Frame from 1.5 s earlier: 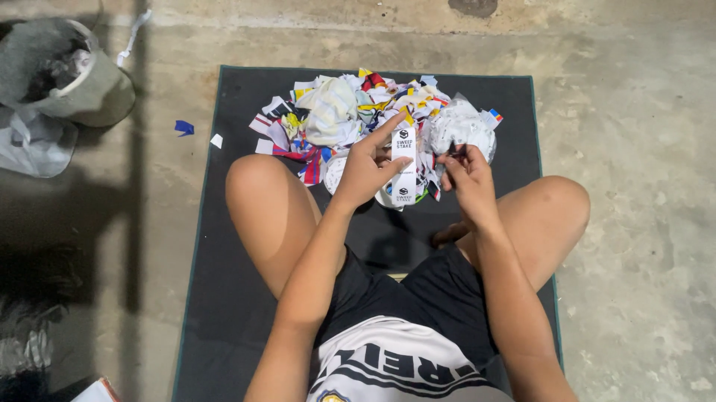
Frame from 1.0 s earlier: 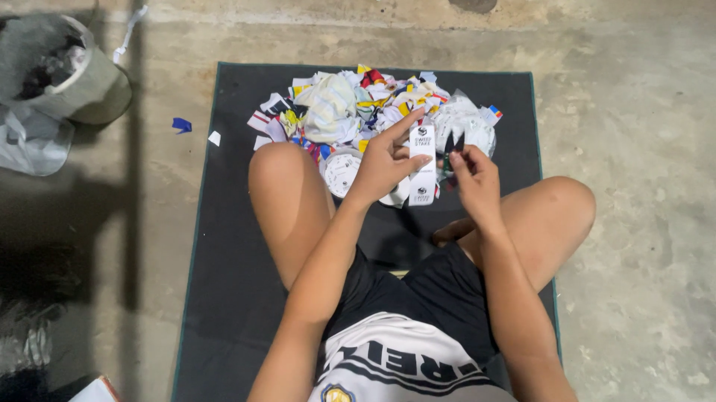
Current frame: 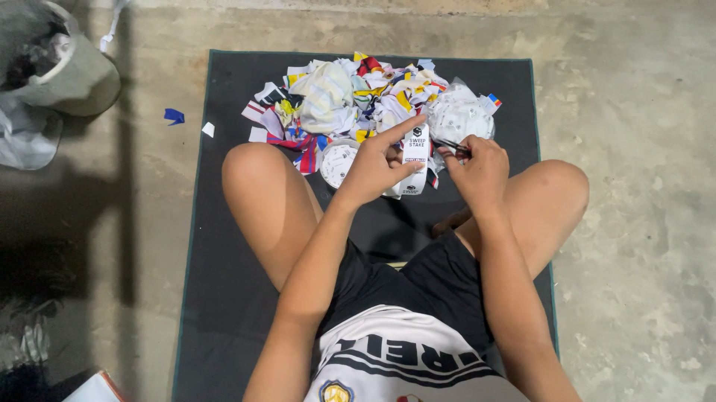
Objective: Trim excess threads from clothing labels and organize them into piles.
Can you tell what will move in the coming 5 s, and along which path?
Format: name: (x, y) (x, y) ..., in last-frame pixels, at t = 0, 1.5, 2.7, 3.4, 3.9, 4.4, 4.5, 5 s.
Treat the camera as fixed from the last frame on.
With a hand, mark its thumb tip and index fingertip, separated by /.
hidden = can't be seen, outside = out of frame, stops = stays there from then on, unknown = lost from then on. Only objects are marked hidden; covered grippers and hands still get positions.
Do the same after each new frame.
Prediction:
white printed label ribbon on a roll: (415, 160) (420, 166) (420, 166) (422, 167) (422, 168) (418, 166) (415, 166) (415, 175)
red and black thread snips: (452, 146) (438, 162) (435, 160) (436, 163) (435, 163) (437, 154) (447, 149) (452, 143)
left hand: (420, 167)/(424, 116) (423, 171)/(429, 129) (424, 173)/(429, 130) (425, 174)/(431, 132) (423, 174)/(431, 133) (420, 172)/(427, 131) (418, 169)/(425, 127) (413, 179)/(424, 143)
right hand: (442, 154)/(462, 161) (439, 164)/(440, 165) (437, 161)/(441, 165) (436, 165)/(441, 166) (435, 165)/(441, 165) (440, 160)/(444, 161) (437, 153)/(449, 159) (425, 151)/(427, 152)

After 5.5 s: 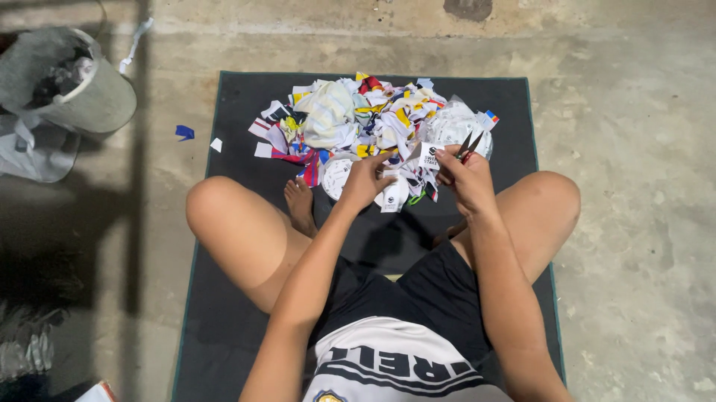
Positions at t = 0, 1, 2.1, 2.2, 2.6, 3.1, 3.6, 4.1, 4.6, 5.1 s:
white printed label ribbon on a roll: (412, 173) (416, 152) (422, 170) (421, 171) (423, 155) (398, 142) (393, 146) (408, 172) (413, 178) (416, 180)
red and black thread snips: (467, 148) (468, 139) (493, 167) (491, 167) (476, 174) (435, 176) (453, 155) (441, 161) (438, 172) (437, 173)
left hand: (394, 179)/(393, 154) (332, 168)/(328, 166) (409, 195)/(399, 191) (408, 190)/(401, 184) (391, 121)/(419, 133) (404, 147)/(391, 103) (404, 173)/(375, 104) (412, 187)/(403, 116) (415, 195)/(427, 137) (416, 196)/(430, 137)
right hand: (436, 150)/(438, 155) (436, 140)/(440, 142) (460, 159)/(460, 158) (453, 161)/(452, 162) (434, 169)/(433, 171) (410, 176)/(411, 174) (430, 155)/(434, 157) (426, 161)/(436, 174) (432, 166)/(445, 177) (437, 174)/(440, 177)

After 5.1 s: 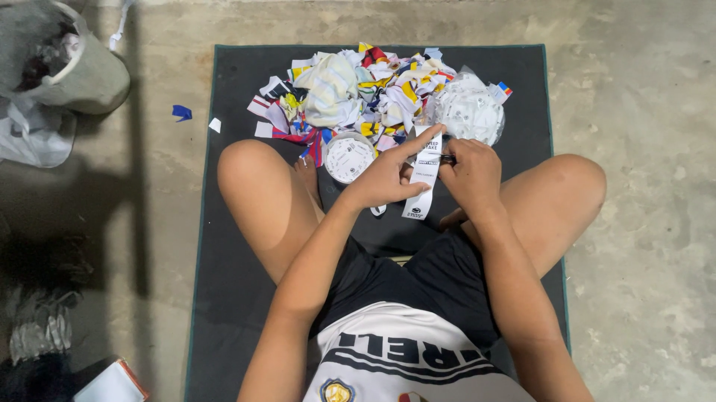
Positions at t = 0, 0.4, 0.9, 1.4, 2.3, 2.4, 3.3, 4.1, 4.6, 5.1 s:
white printed label ribbon on a roll: (425, 171) (425, 173) (426, 171) (423, 169) (422, 165) (422, 166) (426, 167) (423, 163) (425, 173) (442, 145)
red and black thread snips: (447, 160) (447, 160) (446, 158) (442, 158) (440, 156) (439, 156) (442, 159) (442, 152) (462, 140) (527, 127)
small white cut label: hidden hidden hidden hidden hidden hidden hidden hidden (431, 136) (400, 121)
left hand: (426, 188)/(442, 124) (427, 187)/(444, 122) (430, 174)/(436, 131) (426, 170)/(434, 132) (429, 175)/(437, 130) (429, 175)/(438, 130) (431, 176)/(440, 131) (427, 173)/(435, 126) (432, 176)/(439, 131) (406, 134)/(398, 111)
right hand: (447, 160)/(451, 164) (449, 161)/(451, 164) (446, 159)/(451, 165) (444, 161)/(448, 163) (437, 154)/(447, 159) (437, 153)/(446, 159) (447, 162)/(446, 161) (444, 154)/(451, 155) (435, 146)/(437, 150) (494, 120)/(494, 124)

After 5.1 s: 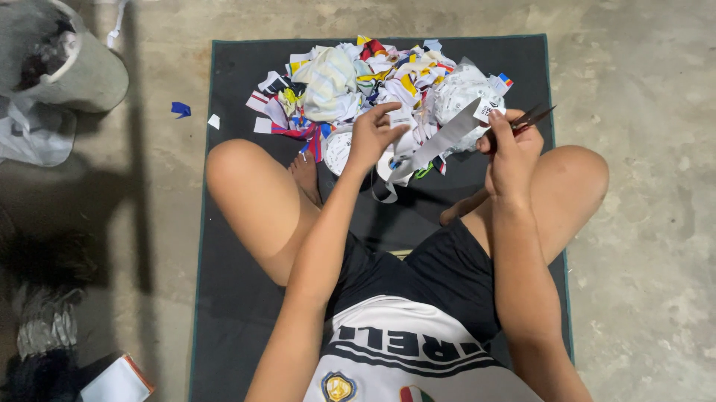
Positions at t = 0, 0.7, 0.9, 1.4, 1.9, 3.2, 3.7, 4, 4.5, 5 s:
white printed label ribbon on a roll: (442, 140) (434, 145) (436, 143) (431, 143) (432, 158) (412, 145) (400, 204) (397, 197) (391, 194) (395, 183)
red and black thread snips: (528, 121) (513, 118) (516, 116) (503, 115) (497, 112) (446, 146) (421, 212) (423, 188) (416, 181) (423, 166)
small white cut label: (399, 116) (337, 136) (337, 139) hidden hidden hidden hidden hidden hidden hidden
left hand: (405, 129)/(398, 106) (342, 134)/(335, 130) (335, 133)/(327, 135) (348, 152)/(338, 148) (395, 162)/(385, 153) (415, 144)/(404, 116) (405, 198)/(395, 172) (389, 199)/(386, 179) (392, 177)/(383, 158) (390, 167)/(381, 144)
right hand: (494, 113)/(495, 118) (482, 115)/(484, 120) (484, 114)/(485, 119) (472, 113)/(473, 116) (466, 108)/(469, 112) (419, 149)/(425, 155) (399, 219)/(406, 220) (401, 197)/(408, 197) (397, 195)/(403, 192) (403, 175)/(410, 177)

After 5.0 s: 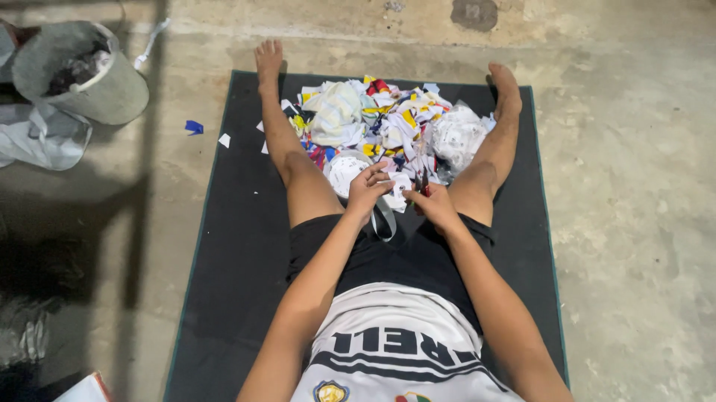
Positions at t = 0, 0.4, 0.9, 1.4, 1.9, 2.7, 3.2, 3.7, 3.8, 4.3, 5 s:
white printed label ribbon on a roll: (395, 199) (395, 198) (394, 196) (398, 190) (397, 185) (398, 189) (400, 185) (397, 188) (397, 189) (397, 187) (402, 190)
left hand: (391, 184)/(384, 163) (397, 185)/(390, 166) (400, 182)/(391, 161) (399, 182)/(390, 158) (395, 182)/(389, 153) (401, 188)/(404, 155) (404, 185)/(406, 163) (396, 182)/(403, 156) (394, 180)/(402, 153) (393, 178)/(400, 151) (403, 190)/(405, 166)
right hand: (403, 192)/(410, 194) (401, 197)/(407, 199) (399, 199)/(405, 200) (400, 197)/(406, 198) (399, 198)/(406, 197) (405, 179)/(406, 175) (407, 185)/(408, 180) (414, 180)/(419, 185) (413, 184)/(421, 189) (414, 188)/(426, 190) (426, 186)/(433, 186)

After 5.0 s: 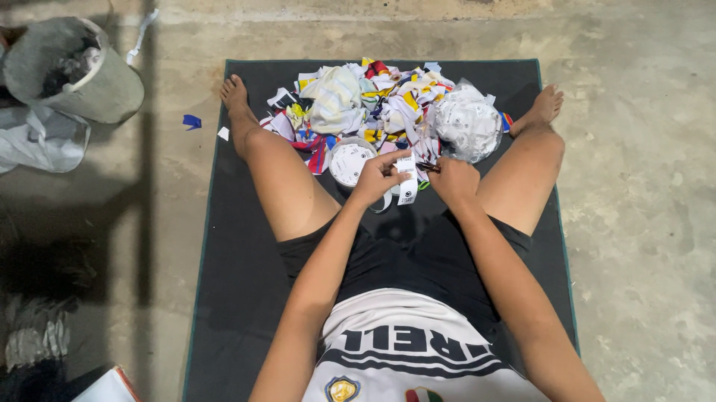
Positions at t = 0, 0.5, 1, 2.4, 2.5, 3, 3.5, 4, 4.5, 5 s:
white printed label ribbon on a roll: (407, 179) (410, 183) (411, 185) (413, 184) (413, 184) (414, 185) (414, 185) (406, 180) (414, 164) (434, 181)
red and black thread snips: (428, 166) (426, 172) (425, 174) (425, 172) (425, 172) (425, 174) (426, 174) (442, 156) (474, 147) (503, 152)
small white cut label: hidden hidden hidden hidden hidden hidden hidden hidden (380, 153) (346, 151)
left hand: (409, 178)/(409, 153) (413, 183)/(415, 156) (416, 185)/(419, 157) (417, 185)/(420, 156) (417, 185)/(420, 156) (418, 185)/(421, 157) (416, 184)/(419, 156) (409, 177)/(412, 151) (388, 154)/(381, 137) (358, 158)/(345, 150)
right hand: (432, 172)/(439, 172) (425, 167)/(433, 174) (426, 166)/(433, 174) (428, 165)/(433, 173) (428, 166)/(433, 173) (433, 172)/(432, 173) (430, 173)/(430, 173) (423, 159)/(426, 168) (451, 146)/(452, 151) (487, 137)/(485, 142)

